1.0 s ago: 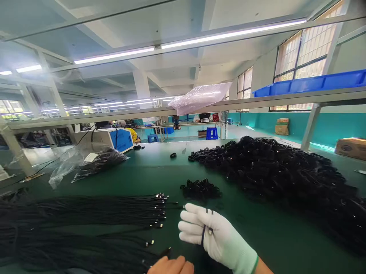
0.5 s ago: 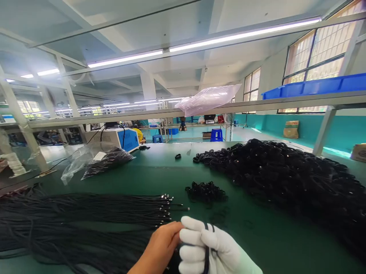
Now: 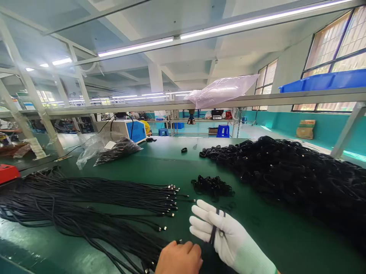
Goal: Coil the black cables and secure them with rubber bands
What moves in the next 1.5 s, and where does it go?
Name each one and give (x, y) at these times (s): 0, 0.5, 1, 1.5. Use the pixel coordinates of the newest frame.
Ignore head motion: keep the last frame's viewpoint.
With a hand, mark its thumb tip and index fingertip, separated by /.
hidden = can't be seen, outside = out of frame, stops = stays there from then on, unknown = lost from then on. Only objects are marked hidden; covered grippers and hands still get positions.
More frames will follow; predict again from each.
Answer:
black cable: (214, 230) (201, 254) (209, 233) (202, 253)
left hand: (198, 253)/(195, 261) (197, 236)/(195, 240) (192, 256)/(191, 268) (190, 232)/(188, 239)
right hand: (207, 211)/(200, 204) outside/(194, 261) (206, 214)/(197, 207) (200, 264)/(190, 251)

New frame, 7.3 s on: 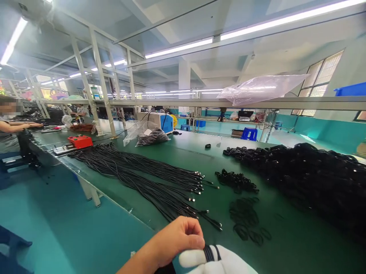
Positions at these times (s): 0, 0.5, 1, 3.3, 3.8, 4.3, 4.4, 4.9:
black cable: (210, 253) (223, 241) (212, 259) (214, 255) (211, 249) (217, 235) (219, 239) (220, 240)
right hand: (202, 262)/(188, 261) (221, 221)/(210, 211) outside/(202, 265) unknown

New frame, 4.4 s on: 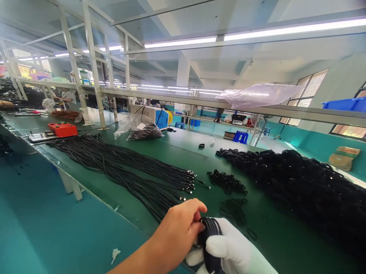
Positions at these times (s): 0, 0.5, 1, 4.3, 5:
black cable: (211, 242) (211, 242) (213, 234) (233, 210) (228, 220)
left hand: (197, 226)/(206, 216) (204, 231)/(203, 225) (199, 221)/(211, 223) (215, 217)/(214, 223) (214, 207)/(229, 209)
right hand: (208, 244)/(191, 235) (200, 245)/(192, 242) (206, 244)/(201, 243) (226, 222)/(221, 204) (225, 205)/(216, 218)

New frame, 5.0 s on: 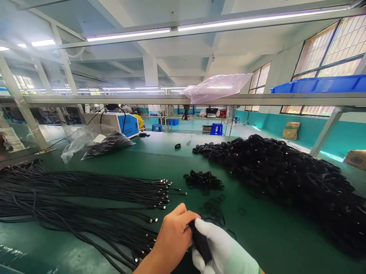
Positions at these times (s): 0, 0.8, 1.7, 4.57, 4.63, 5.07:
black cable: (201, 241) (189, 234) (185, 232) hidden hidden hidden
black cable: hidden hidden hidden (136, 223) (137, 223) (137, 215)
left hand: (185, 229)/(202, 224) (185, 222)/(194, 214) (173, 230)/(183, 221) (140, 216)/(139, 213) (138, 219)/(139, 215) (132, 214)/(134, 217)
right hand: (196, 223)/(188, 243) (195, 215)/(178, 226) (186, 249)/(179, 229) (176, 259)/(170, 244) (177, 260)/(171, 246) (198, 219)/(194, 209)

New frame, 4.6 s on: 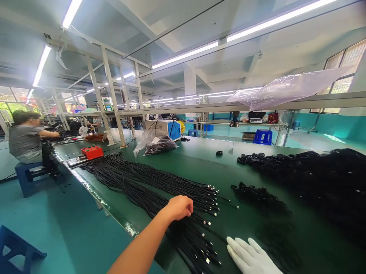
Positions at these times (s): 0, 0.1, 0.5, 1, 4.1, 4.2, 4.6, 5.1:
black cable: (192, 216) (192, 216) (194, 209) (262, 250) (276, 248) (278, 248) (268, 257) (273, 253)
left hand: (194, 210)/(193, 207) (193, 213)/(192, 209) (190, 207)/(191, 210) (245, 220)/(246, 229) (244, 226)/(245, 240) (232, 226)/(235, 235) (251, 258)/(249, 258) (244, 226)/(242, 239)
right hand: (235, 267)/(227, 249) (237, 269)/(228, 251) (268, 234)/(259, 222) (256, 252)/(241, 264) (299, 257)/(263, 229) (290, 235)/(263, 212) (263, 246)/(245, 235) (279, 241)/(255, 223)

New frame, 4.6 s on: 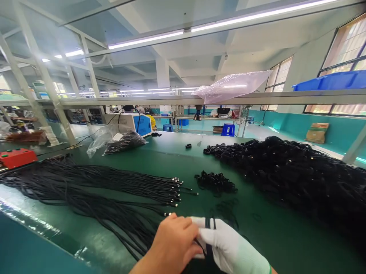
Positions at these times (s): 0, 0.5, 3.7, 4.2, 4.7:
black cable: (208, 239) (211, 235) hidden (205, 254) (205, 244)
left hand: (197, 244)/(195, 244) (194, 216)/(193, 228) unknown
right hand: (200, 233)/(190, 225) (210, 225)/(197, 212) unknown

